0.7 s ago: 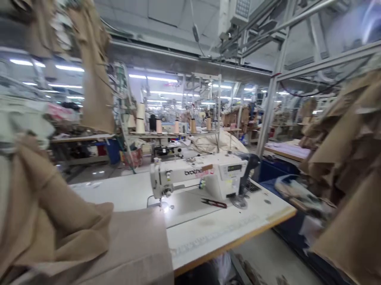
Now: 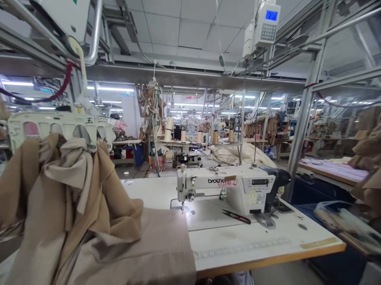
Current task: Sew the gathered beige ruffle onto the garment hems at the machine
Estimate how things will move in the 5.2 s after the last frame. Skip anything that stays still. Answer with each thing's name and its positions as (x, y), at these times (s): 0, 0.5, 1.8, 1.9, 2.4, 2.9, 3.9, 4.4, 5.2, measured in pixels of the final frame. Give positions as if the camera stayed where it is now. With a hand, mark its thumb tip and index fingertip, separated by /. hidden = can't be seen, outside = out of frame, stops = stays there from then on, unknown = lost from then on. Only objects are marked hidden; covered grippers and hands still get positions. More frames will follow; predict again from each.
beige checked garment: (128, 252) (128, 252) (128, 252) (128, 252) (128, 252) (128, 252) (128, 252) (148, 243) (154, 245)

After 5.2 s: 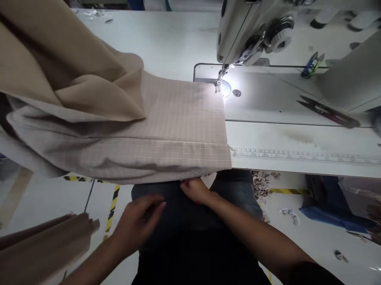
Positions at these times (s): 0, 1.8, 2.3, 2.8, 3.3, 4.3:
gathered beige ruffle: hidden (172, 181) (170, 139) (179, 140) (190, 148) (191, 148)
right hand: (179, 180)/(174, 177) (242, 203)/(240, 207) (200, 211)/(198, 209) (215, 205)/(208, 199) (214, 191)/(205, 190) (217, 197)/(212, 192)

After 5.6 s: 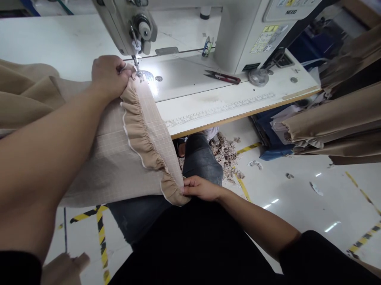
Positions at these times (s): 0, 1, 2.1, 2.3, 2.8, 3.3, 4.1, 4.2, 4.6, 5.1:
beige checked garment: (98, 154) (86, 153) (86, 153) (86, 153) (72, 85) (71, 88) (72, 80) (72, 80) (73, 80) (70, 84)
gathered beige ruffle: (143, 142) (130, 127) (141, 116) (141, 116) (142, 117) (145, 121) (142, 114) (141, 115) stops
left hand: (134, 70)/(129, 72) (111, 56)/(116, 56) (137, 84)/(138, 88) (137, 83)/(138, 87) (138, 80)/(134, 78) (139, 79)/(132, 74) (141, 99)/(145, 82) (142, 99)/(145, 84) (141, 99)/(145, 81) (139, 96)/(140, 82)
right hand: (179, 192)/(176, 196) (163, 119)/(157, 111) (140, 72)/(144, 79) (138, 84)/(141, 83) (143, 75)/(144, 80) (142, 78)/(143, 82) (148, 80)/(143, 81) (148, 84)/(143, 85) (142, 78)/(143, 82) (141, 79)/(144, 76)

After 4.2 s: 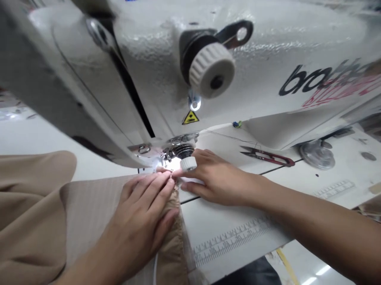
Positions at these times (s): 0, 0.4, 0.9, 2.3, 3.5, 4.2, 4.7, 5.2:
beige checked garment: (83, 214) (86, 211) (78, 216) (75, 223) outside outside outside outside
gathered beige ruffle: (174, 257) (173, 254) (170, 253) (170, 255) (187, 274) (185, 278) (182, 269) (180, 259)
left hand: (172, 205)/(178, 181) (172, 205)/(178, 179) (169, 200)/(172, 178) (170, 195)/(167, 171) unknown
right hand: (181, 183)/(174, 179) (173, 171)/(174, 173) (171, 166)/(176, 165) (183, 172)/(178, 170) (164, 182)/(156, 173) (172, 210)/(158, 189) (209, 260)/(188, 229) (194, 259)/(178, 227)

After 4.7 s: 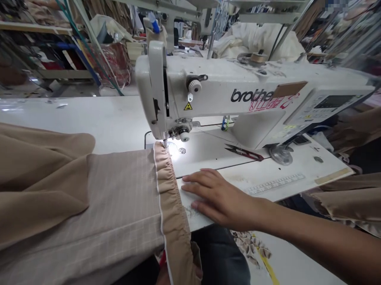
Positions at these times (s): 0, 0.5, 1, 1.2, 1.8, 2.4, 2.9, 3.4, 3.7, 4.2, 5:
beige checked garment: (88, 223) (98, 213) (108, 170) (107, 166) (104, 160) (31, 233) (39, 262) (54, 250) (54, 250) (54, 250) (70, 248)
gathered beige ruffle: (173, 217) (172, 209) (173, 208) (172, 206) (173, 204) (166, 207) (169, 204) (179, 235) (177, 233) (178, 237) (173, 225)
right hand: (193, 207)/(180, 190) (183, 207)/(173, 191) (180, 200)/(172, 187) (178, 193)/(171, 180) (174, 177)/(167, 164) (203, 267)/(189, 239) (167, 281)/(168, 281) outside outside outside outside

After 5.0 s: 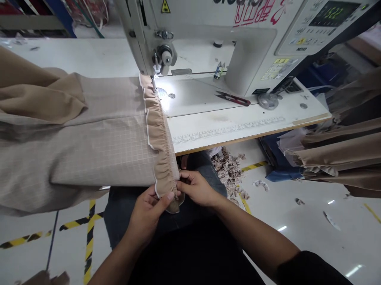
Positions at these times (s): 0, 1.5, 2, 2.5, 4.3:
beige checked garment: (74, 146) (71, 104) (91, 96) (90, 92) (64, 109)
gathered beige ruffle: (161, 150) (162, 134) (157, 128) (158, 128) (149, 121)
right hand: (170, 183)/(170, 190) (164, 123)/(158, 120) (163, 120)/(158, 119) (160, 114)/(157, 114) (175, 130)/(163, 116)

